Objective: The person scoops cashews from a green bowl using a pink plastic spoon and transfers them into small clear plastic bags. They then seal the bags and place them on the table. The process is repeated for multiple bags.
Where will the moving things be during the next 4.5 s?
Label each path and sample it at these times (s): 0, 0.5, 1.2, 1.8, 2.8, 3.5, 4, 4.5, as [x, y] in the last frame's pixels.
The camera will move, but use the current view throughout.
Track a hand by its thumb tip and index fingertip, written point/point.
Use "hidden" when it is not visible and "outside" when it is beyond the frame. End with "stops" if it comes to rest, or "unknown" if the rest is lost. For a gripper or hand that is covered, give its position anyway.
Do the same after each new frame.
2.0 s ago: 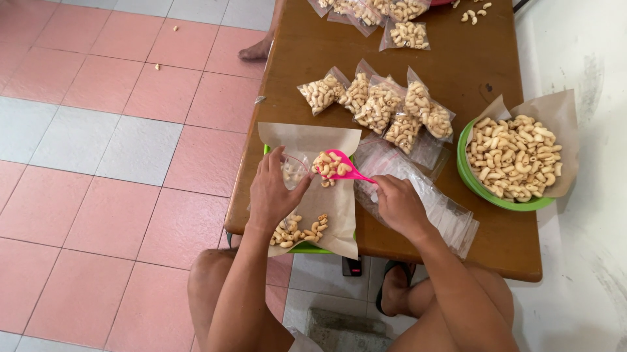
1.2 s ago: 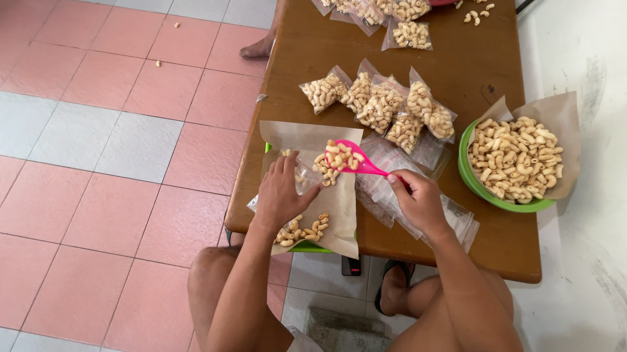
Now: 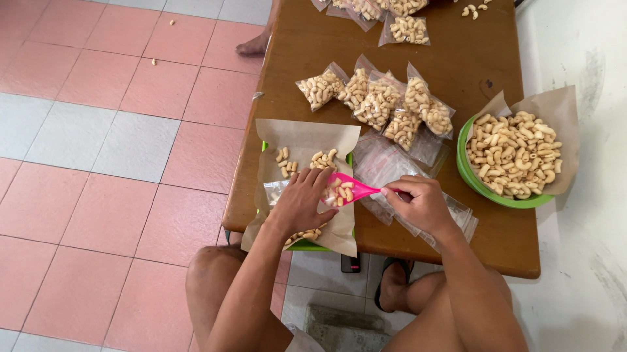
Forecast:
pink plastic spoon: [358, 190] [358, 188] [357, 184] [362, 157] [308, 217] [332, 185] [326, 187] [326, 187]
small clear plastic bag: [279, 193] [278, 195] [278, 194] [300, 181] [257, 159] [257, 159] [255, 182] [256, 193]
left hand: [335, 215]/[333, 169] [333, 213]/[330, 168] [335, 210]/[327, 162] [315, 177]/[294, 139] [239, 149]/[227, 130] [258, 151]/[230, 130] [258, 173]/[238, 146] [248, 183]/[228, 157]
right hand: [383, 191]/[382, 195] [384, 190]/[383, 195] [383, 192]/[386, 193] [384, 183]/[383, 174] [334, 226]/[328, 219] [364, 193]/[362, 175] [561, 180]/[584, 213] [523, 185]/[499, 195]

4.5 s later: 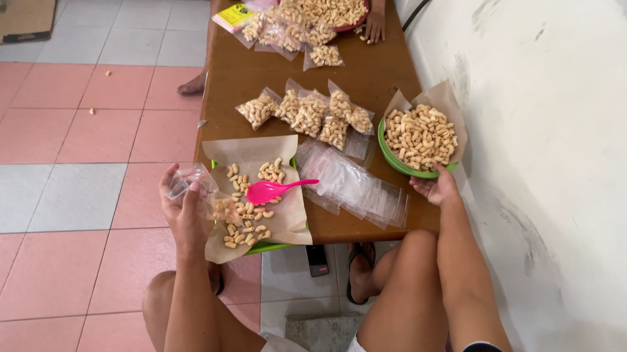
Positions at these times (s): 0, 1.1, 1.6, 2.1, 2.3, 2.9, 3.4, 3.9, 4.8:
small clear plastic bag: [206, 196] [183, 209] [206, 187] [209, 170] [201, 166] [189, 159] [188, 160] [191, 161] [194, 162]
paper-lined green bowl of cashews: [419, 139] [411, 139] [356, 113] [272, 120] [261, 123] [236, 125] [238, 130] stops
left hand: [197, 186]/[175, 168] [164, 198]/[155, 183] [199, 170]/[186, 163] [229, 164]/[202, 150] [214, 150]/[193, 145] [207, 155]/[191, 146] [204, 161]/[193, 148] stops
right hand: [436, 161]/[423, 174] [430, 168]/[426, 171] [382, 135]/[375, 140] [298, 152]/[298, 152] [292, 157]/[292, 153] [272, 156]/[273, 154] [273, 162]/[280, 156] [286, 148]/[290, 148] [291, 154]/[294, 147]

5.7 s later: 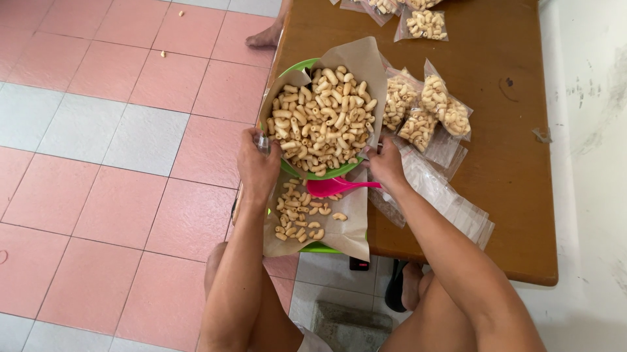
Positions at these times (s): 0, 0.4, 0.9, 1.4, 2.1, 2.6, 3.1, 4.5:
small clear plastic bag: [263, 145] [263, 146] [262, 147] [258, 148] [267, 160] [265, 166] [266, 168] [272, 172]
left hand: [279, 145]/[265, 135] [277, 147]/[265, 139] [273, 148]/[263, 140] [270, 149]/[261, 142] [260, 141]/[261, 136] [259, 155]/[262, 135] [263, 155]/[266, 137] [265, 155]/[270, 142]

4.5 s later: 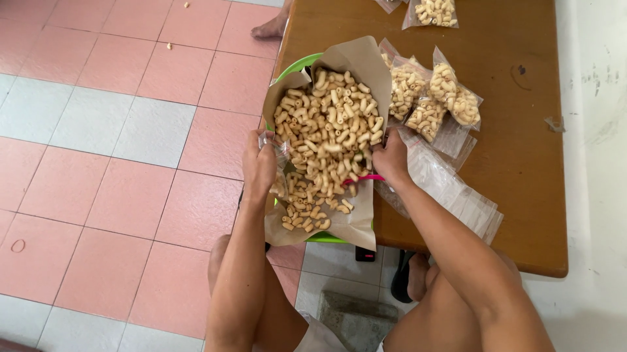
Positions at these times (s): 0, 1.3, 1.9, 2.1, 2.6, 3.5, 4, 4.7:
small clear plastic bag: [277, 163] [270, 167] [266, 185] [260, 196] [266, 211] [263, 219] [267, 214] [267, 211]
paper-lined green bowl of cashews: [324, 117] [320, 114] [305, 116] [293, 119] [296, 123] [288, 126] [291, 124] [294, 120]
left hand: [270, 146]/[275, 133] [261, 152]/[267, 135] [257, 178]/[260, 155] [250, 192]/[251, 166] [256, 208]/[261, 182] [250, 217]/[257, 192] [257, 217]/[263, 191] [256, 218]/[260, 190]
right hand: [375, 142]/[377, 134] [370, 139]/[372, 131] [356, 129]/[355, 118] [344, 124]/[343, 110] [335, 132]/[333, 121] [326, 131]/[322, 121] [334, 129]/[329, 116] [334, 126]/[330, 114]

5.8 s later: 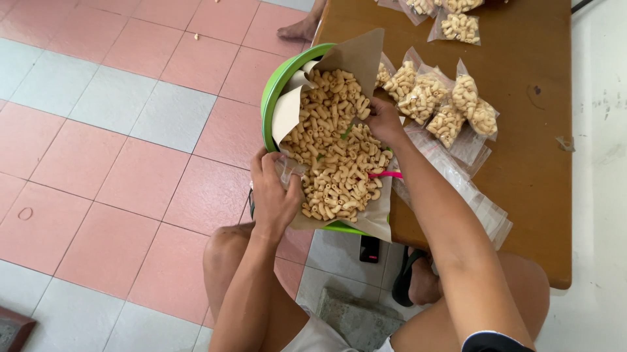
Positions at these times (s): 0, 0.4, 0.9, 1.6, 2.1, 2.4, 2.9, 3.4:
small clear plastic bag: [290, 171] [291, 170] [307, 168] [288, 164] [300, 167] [290, 169] [321, 167] [334, 159]
paper-lined green bowl of cashews: [315, 106] [321, 104] [336, 104] [332, 107] [414, 113] [520, 144] [549, 184] [564, 186]
left hand: [291, 179]/[283, 159] [291, 175]/[286, 157] [310, 174]/[303, 154] [285, 149]/[286, 135] [300, 153]/[307, 136] [290, 158]/[294, 141] [322, 157]/[314, 135] [333, 152]/[322, 131]
right hand: [355, 114]/[355, 103] [362, 109]/[361, 101] [372, 108]/[372, 102] [379, 113]/[378, 105] [465, 127]/[470, 117] [569, 180]/[577, 180] [582, 227]/[585, 222] [519, 183]/[524, 173]

